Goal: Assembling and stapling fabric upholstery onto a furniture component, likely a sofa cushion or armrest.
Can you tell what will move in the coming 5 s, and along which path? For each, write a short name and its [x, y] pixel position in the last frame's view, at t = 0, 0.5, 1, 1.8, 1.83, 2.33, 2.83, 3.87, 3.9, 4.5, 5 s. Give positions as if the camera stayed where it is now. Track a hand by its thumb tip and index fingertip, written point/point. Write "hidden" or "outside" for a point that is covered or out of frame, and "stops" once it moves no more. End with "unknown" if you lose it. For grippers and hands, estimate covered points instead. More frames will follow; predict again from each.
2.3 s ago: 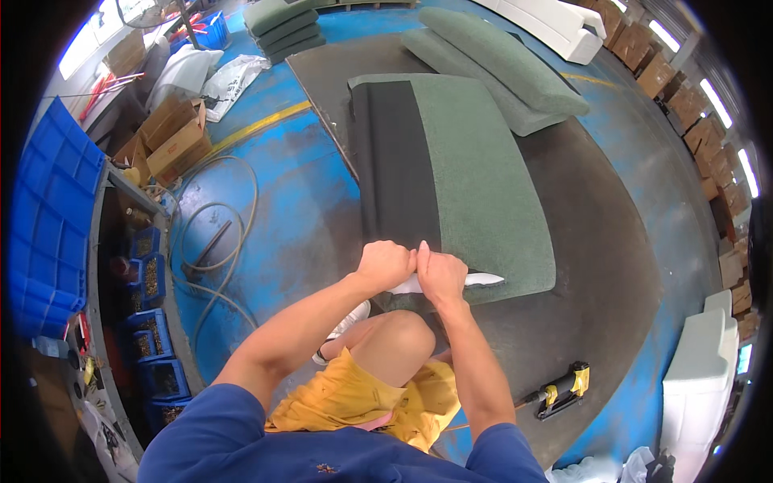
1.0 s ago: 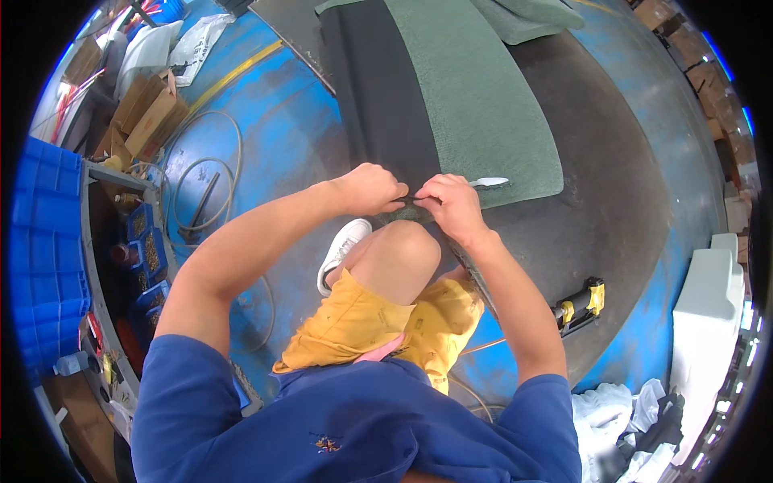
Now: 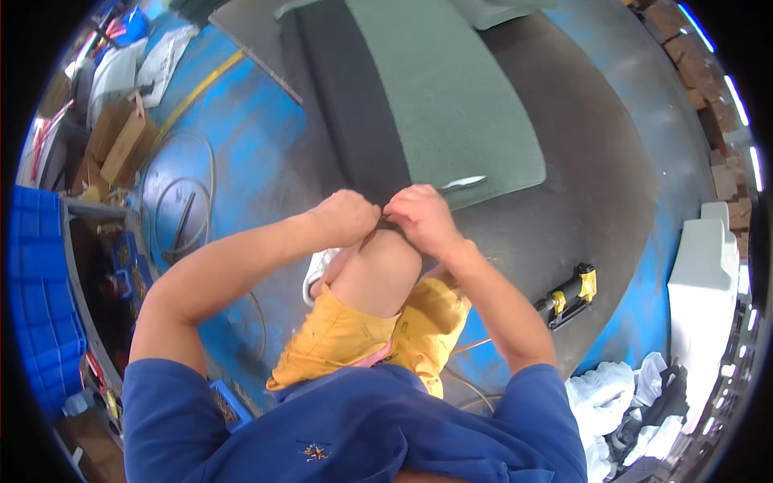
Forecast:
yellow and black pneumatic staple gun: [571, 296] [571, 296] [580, 300] [418, 225] [418, 228] [416, 230] [405, 236] [552, 272] [555, 281] [545, 286] [545, 286]
left hand: [367, 224]/[360, 217] [370, 228]/[357, 222] [372, 230]/[362, 222] [374, 228]/[368, 222] [375, 229]/[369, 223] [373, 226]/[366, 220] [363, 227]/[357, 222] [423, 194]/[418, 181] [430, 191]/[426, 176] [417, 181]/[408, 174] [402, 194]/[394, 183]
right hand: [395, 213]/[392, 209] [459, 219]/[467, 204] [570, 286]/[591, 291] [421, 228]/[430, 224] [421, 228]/[430, 224] [416, 232]/[422, 225] [406, 240]/[408, 227] [543, 278]/[559, 265] [541, 284]/[558, 271] [457, 209]/[477, 181] [431, 194]/[426, 189]

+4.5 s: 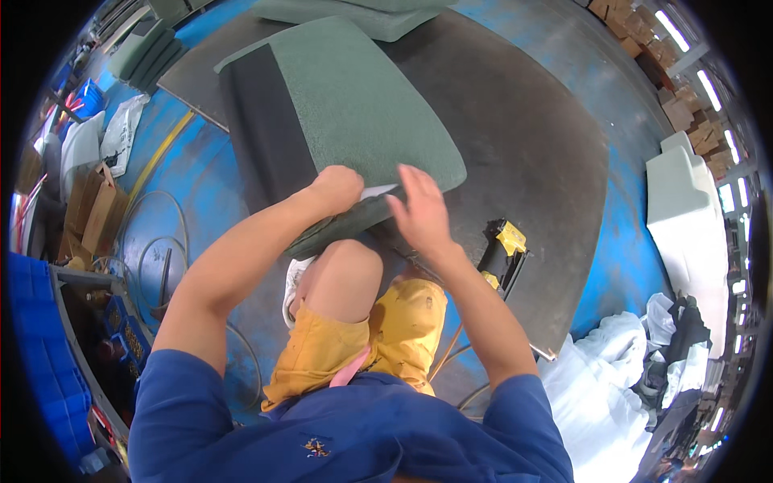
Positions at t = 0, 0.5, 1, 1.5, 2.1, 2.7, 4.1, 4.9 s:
green and black upholstered armrest panel: [338, 127] [326, 124] [323, 133] [335, 131] [331, 143] stops
yellow and black pneumatic staple gun: [501, 256] [501, 256] [501, 256] [501, 256] [501, 256] [501, 256] [384, 205] [421, 218]
left hand: [355, 191]/[346, 188] [344, 205]/[335, 199] [345, 217]/[338, 214] [347, 210]/[339, 207] [344, 220]/[338, 215] [351, 227]/[348, 224] [355, 225]/[356, 223] [350, 227]/[346, 217]
right hand: [392, 202]/[402, 173] [367, 198]/[361, 194] [368, 208]/[363, 198] [357, 197]/[360, 199] [376, 206]/[372, 197] [385, 215]/[374, 207] [384, 214]/[392, 212] [420, 222]/[422, 219]

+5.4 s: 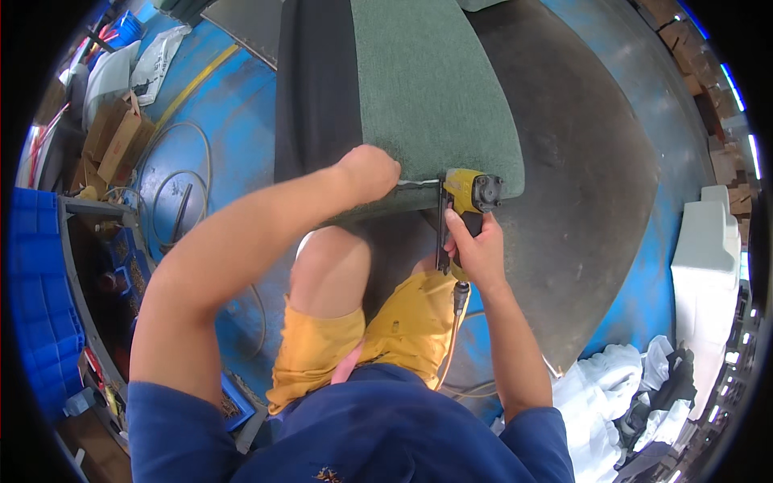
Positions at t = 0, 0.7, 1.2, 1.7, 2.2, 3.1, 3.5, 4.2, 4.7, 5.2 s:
green and black upholstered armrest panel: [393, 99] [391, 119] [386, 110] [389, 106] [379, 119] [389, 104] [403, 103] [426, 110] [422, 94] [406, 98]
yellow and black pneumatic staple gun: [466, 220] [436, 211] [448, 213] [457, 212] [404, 208] [497, 231] [551, 300] [560, 299] stops
left hand: [381, 178]/[380, 170] [395, 206]/[389, 196] [384, 207]/[376, 199] [372, 205]/[371, 196] [372, 223]/[360, 216] [319, 182]/[310, 174] [312, 152]/[300, 156] [433, 169]/[426, 168] [260, 73]/[260, 87] [227, 126]/[248, 133]
right hand: [451, 214]/[455, 208] [422, 213]/[431, 211] [430, 215]/[438, 212] [444, 215]/[449, 213] [400, 222]/[412, 217] [489, 235]/[495, 234] [540, 302]/[558, 287] [517, 246]/[546, 240] [523, 230]/[550, 234] [539, 182]/[565, 178]

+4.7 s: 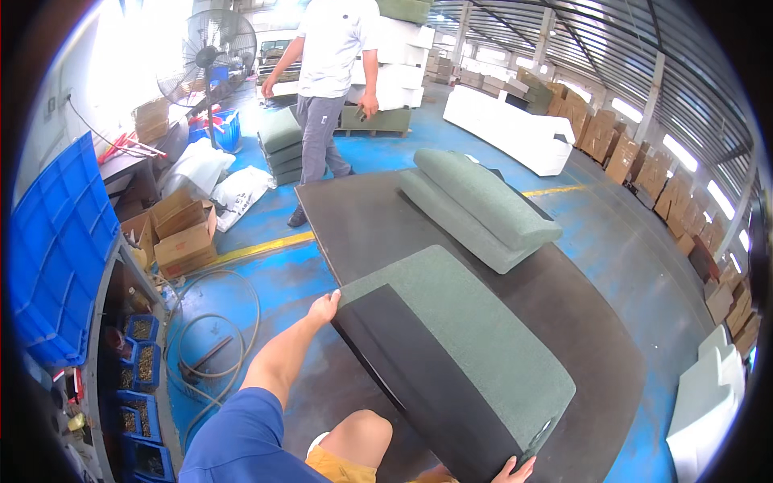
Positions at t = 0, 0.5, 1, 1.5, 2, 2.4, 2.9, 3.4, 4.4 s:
green and black upholstered armrest panel: [457, 356] [444, 358] [541, 298] [667, 317] [691, 299] [720, 394] [664, 425] [698, 444] hidden
left hand: [338, 290]/[329, 298] [300, 322]/[312, 335] [563, 301]/[568, 194] [710, 358]/[737, 268] unknown
right hand: [513, 458]/[535, 458] [531, 422]/[554, 416] [594, 383]/[583, 373] unknown

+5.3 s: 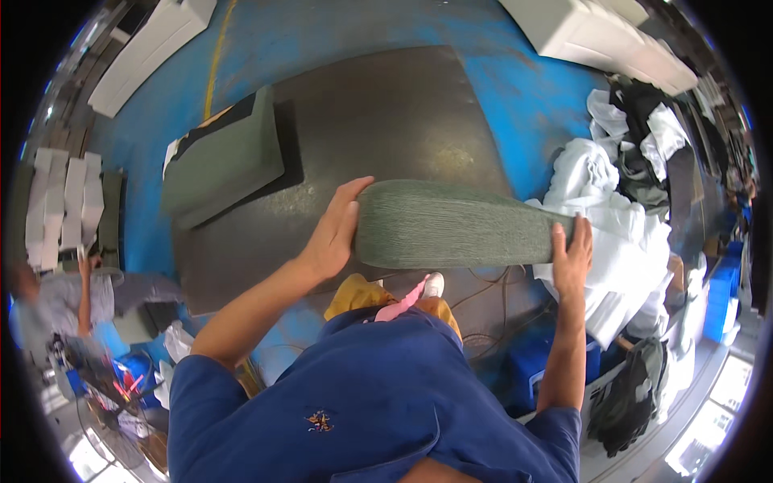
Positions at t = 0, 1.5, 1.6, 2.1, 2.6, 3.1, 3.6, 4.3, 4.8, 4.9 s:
green and black upholstered armrest panel: [459, 226] [367, 237] [378, 235] [367, 240] [362, 239] [356, 233] [367, 248] [388, 247] [378, 275] [379, 271]
left hand: [352, 207]/[366, 181] [280, 136]/[297, 147] [274, 165]/[294, 162] [272, 183]/[282, 167] [315, 157]/[290, 142] [309, 144]/[321, 133] [397, 238]/[407, 205] [355, 153]/[375, 135] [376, 256]/[389, 223] [375, 275]/[395, 234]
right hand: [552, 223]/[572, 211] [426, 225]/[431, 211] [376, 202]/[376, 180] [339, 176]/[350, 159] [336, 185]/[353, 159] [368, 262]/[386, 190] [412, 290]/[437, 224] [427, 308]/[453, 256] [469, 357]/[457, 352] [466, 357]/[452, 352]

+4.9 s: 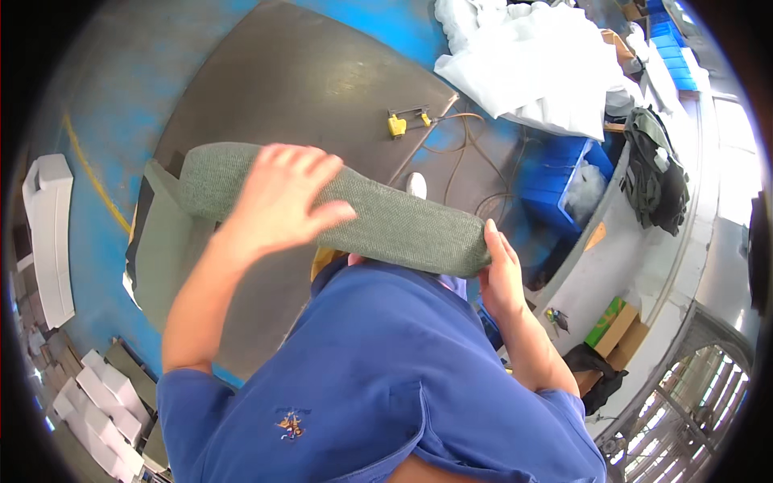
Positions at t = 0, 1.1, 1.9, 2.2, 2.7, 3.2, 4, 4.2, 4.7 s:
green and black upholstered armrest panel: [344, 208] [315, 206] [366, 199] [325, 195] [292, 206] [307, 194] [306, 185] [315, 176] [294, 177]
left hand: [342, 213]/[330, 163] [180, 158]/[189, 151] [311, 158]/[286, 134] [459, 211]/[443, 187] [422, 178]/[395, 156] [412, 172]/[384, 148] [420, 154]/[403, 147] [291, 153]/[271, 145] [373, 148]/[350, 116]
right hand: [489, 224]/[473, 229] [499, 214]/[477, 224] [509, 226]/[499, 215] [482, 226]/[484, 220] [438, 150]/[413, 167] [418, 151]/[418, 172] [426, 146]/[413, 162] [426, 145]/[414, 164] [432, 138]/[420, 159]

